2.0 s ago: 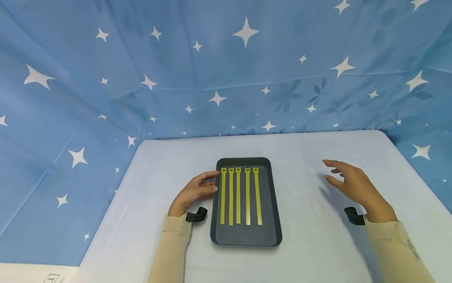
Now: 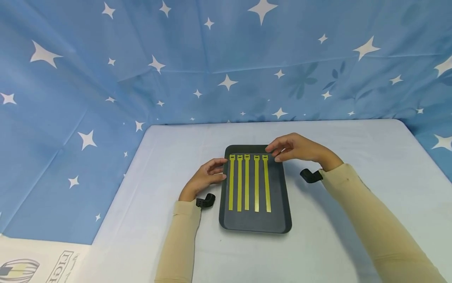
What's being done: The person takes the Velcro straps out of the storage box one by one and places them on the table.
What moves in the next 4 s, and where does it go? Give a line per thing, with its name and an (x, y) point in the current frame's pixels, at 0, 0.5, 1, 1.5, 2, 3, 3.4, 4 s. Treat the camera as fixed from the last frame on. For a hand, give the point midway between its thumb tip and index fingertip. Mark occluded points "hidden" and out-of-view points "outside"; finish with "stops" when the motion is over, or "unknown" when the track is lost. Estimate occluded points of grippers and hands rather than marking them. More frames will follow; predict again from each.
yellow Velcro strap: (232, 182) (232, 182) (232, 182) (232, 182) (232, 182) (230, 181) (230, 172) (237, 159)
right hand: (276, 156) (261, 156) (246, 158) (238, 163) (234, 168) (234, 170) (237, 163) (245, 154)

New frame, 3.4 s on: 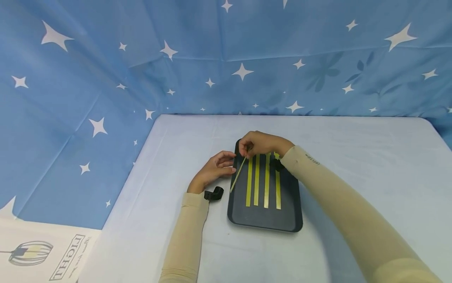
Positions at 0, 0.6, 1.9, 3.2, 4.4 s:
yellow Velcro strap: (241, 167) (249, 154) (288, 138) (315, 165) (316, 180)
right hand: (248, 158) (257, 149) (291, 143) (319, 167) (321, 181)

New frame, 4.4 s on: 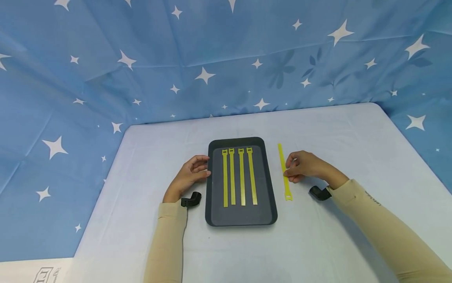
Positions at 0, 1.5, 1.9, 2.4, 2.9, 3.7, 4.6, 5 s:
right hand: (290, 172) (279, 147) (270, 144) (258, 141) (250, 143) (239, 149) (229, 156) (226, 160)

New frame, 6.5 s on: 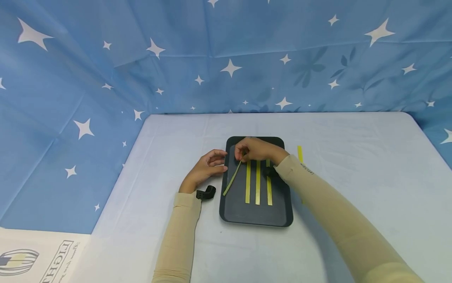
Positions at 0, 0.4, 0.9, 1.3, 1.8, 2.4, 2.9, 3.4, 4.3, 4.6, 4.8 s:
yellow Velcro strap: (237, 169) (239, 152) (245, 143) (257, 138) (273, 136) (290, 135) (302, 142) (312, 149) (318, 167) (318, 173) (317, 174)
right hand: (243, 161) (244, 152) (253, 148) (262, 141) (277, 136) (295, 134) (306, 141) (317, 147) (322, 165) (320, 172) (320, 174)

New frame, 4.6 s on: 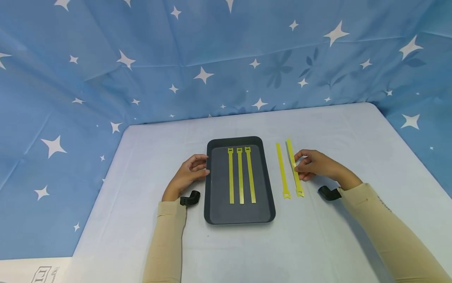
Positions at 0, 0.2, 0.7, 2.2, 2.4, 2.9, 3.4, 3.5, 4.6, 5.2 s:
right hand: (298, 167) (298, 168) (301, 166) (287, 144) (283, 144) (272, 144) (264, 146) (263, 146) (246, 152) (239, 157)

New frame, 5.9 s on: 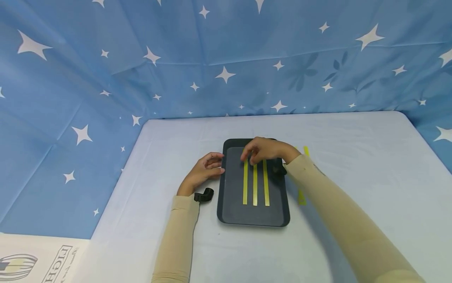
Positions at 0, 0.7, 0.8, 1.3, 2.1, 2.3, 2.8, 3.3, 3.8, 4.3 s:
yellow Velcro strap: (245, 176) (245, 176) (245, 176) (243, 174) (238, 156) (241, 154) (245, 150) (256, 144) (267, 142) (283, 146)
right hand: (250, 161) (248, 164) (247, 165) (247, 165) (245, 155) (247, 154) (251, 153) (260, 146) (272, 144) (287, 147)

